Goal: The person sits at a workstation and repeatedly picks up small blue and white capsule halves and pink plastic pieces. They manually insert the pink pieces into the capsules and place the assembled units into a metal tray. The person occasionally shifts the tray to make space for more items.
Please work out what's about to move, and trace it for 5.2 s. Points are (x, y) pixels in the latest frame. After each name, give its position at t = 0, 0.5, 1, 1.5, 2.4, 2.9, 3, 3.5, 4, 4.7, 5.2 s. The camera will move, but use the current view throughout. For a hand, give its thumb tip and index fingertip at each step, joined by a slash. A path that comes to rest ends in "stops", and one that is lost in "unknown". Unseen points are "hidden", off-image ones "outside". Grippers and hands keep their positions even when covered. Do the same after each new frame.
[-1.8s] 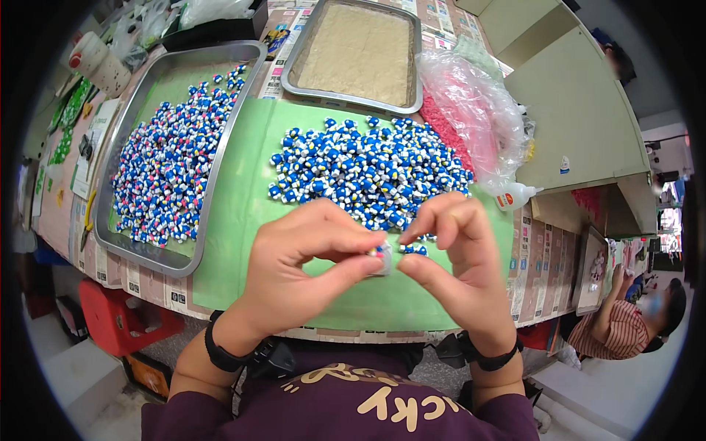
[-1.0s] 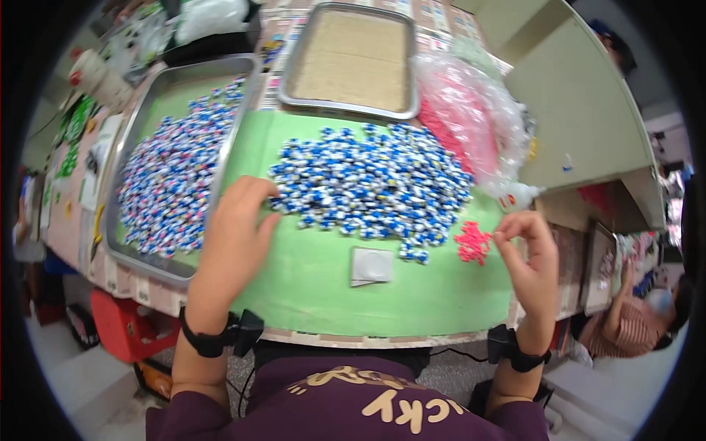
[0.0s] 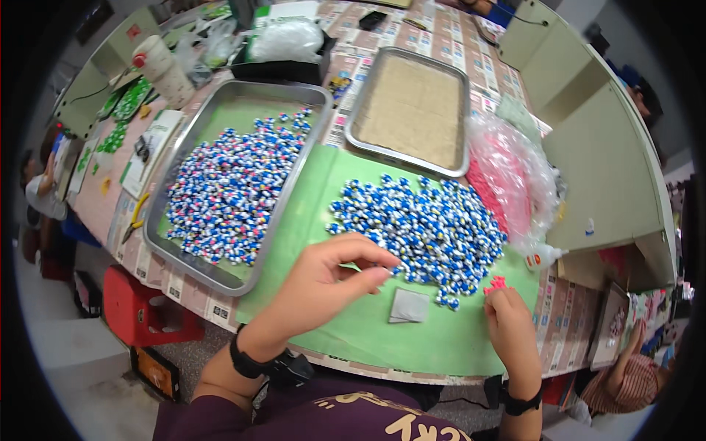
blue and white capsule toy: (394, 270) (458, 304) (425, 279) (391, 252) (432, 282) (435, 280) (433, 285) (218, 213) hidden hidden hidden
blue and white capsule toy: hidden hidden hidden hidden hidden hidden hidden hidden (331, 228) (367, 253) (393, 272)
left hand: (383, 274)/(396, 262) (451, 302)/(464, 293) (439, 303)/(440, 302) (393, 265)/(403, 246) (425, 299)/(423, 269) (425, 300)/(428, 281) (423, 303)/(428, 288) (221, 219)/(217, 207) (325, 237)/(325, 225) (342, 254)/(342, 236) (377, 274)/(393, 261)
right hand: (492, 309)/(495, 309) (466, 307)/(487, 316) (450, 310)/(467, 317) (454, 311)/(455, 313) (446, 287)/(469, 301) (438, 289)/(468, 296) (438, 292)/(473, 294) (508, 297)/(514, 296) (493, 292)/(495, 290) (491, 299)/(490, 296) (474, 307)/(487, 313)

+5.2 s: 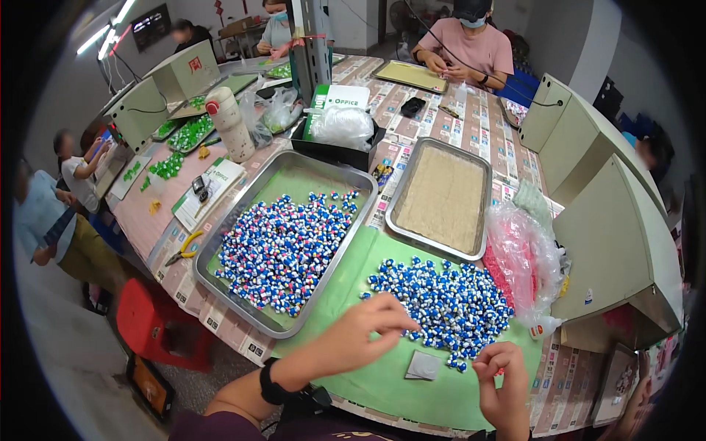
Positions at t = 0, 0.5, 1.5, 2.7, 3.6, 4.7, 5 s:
blue and white capsule toy: (414, 334) (444, 384) hidden hidden (391, 331) (435, 338) (434, 334)
small pink plastic piece: hidden hidden hidden (474, 364) hidden (446, 357) (438, 343)
left hand: (401, 335)/(414, 325) (424, 322)/(426, 320) (446, 397)/(450, 390) (450, 366)/(452, 368) (389, 339)/(396, 325) (427, 336)/(438, 327) (422, 327)/(433, 324)
right hand: (478, 367)/(488, 371) (501, 330)/(508, 336) (508, 353)/(527, 359) (460, 365)/(476, 365) (447, 364)/(446, 359) (451, 358)/(472, 361) (442, 349)/(461, 349)

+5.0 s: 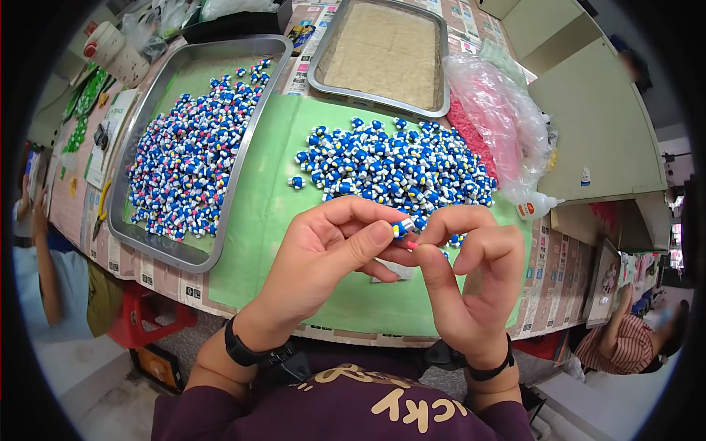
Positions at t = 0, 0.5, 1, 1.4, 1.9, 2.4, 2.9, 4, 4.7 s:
blue and white capsule toy: (403, 228) (400, 249) (131, 174) hidden hidden hidden hidden hidden hidden
blue and white capsule toy: (297, 182) (297, 182) (297, 182) hidden hidden hidden hidden (362, 219) (409, 230)
left hand: (381, 222)/(399, 214) (392, 261)/(395, 236) (127, 184)/(125, 170) (306, 204)/(311, 178) (310, 193)/(312, 180) (447, 256)/(455, 251) (430, 244)/(428, 253) (355, 232)/(366, 200) (398, 249)/(394, 219)
right hand: (418, 252)/(450, 255) (415, 255)/(459, 249) (494, 245)/(501, 245) (485, 247)/(487, 248) (484, 251)/(485, 252) (455, 258)/(472, 270) (436, 257)/(459, 268) (429, 265)/(422, 266) (420, 244)/(454, 257)

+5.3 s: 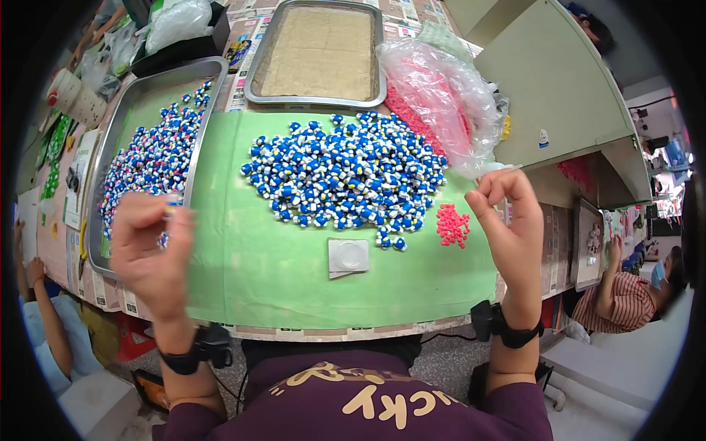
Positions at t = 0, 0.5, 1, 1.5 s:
blue and white capsule toy: hidden hidden (289, 219) (335, 223)
left hand: (180, 212)/(165, 208) (233, 209)/(229, 188) (290, 230)/(287, 216) (326, 234)/(334, 213)
right hand: (466, 202)/(487, 204) (452, 217)/(451, 218) (444, 222)/(442, 220) (382, 250)/(385, 250)

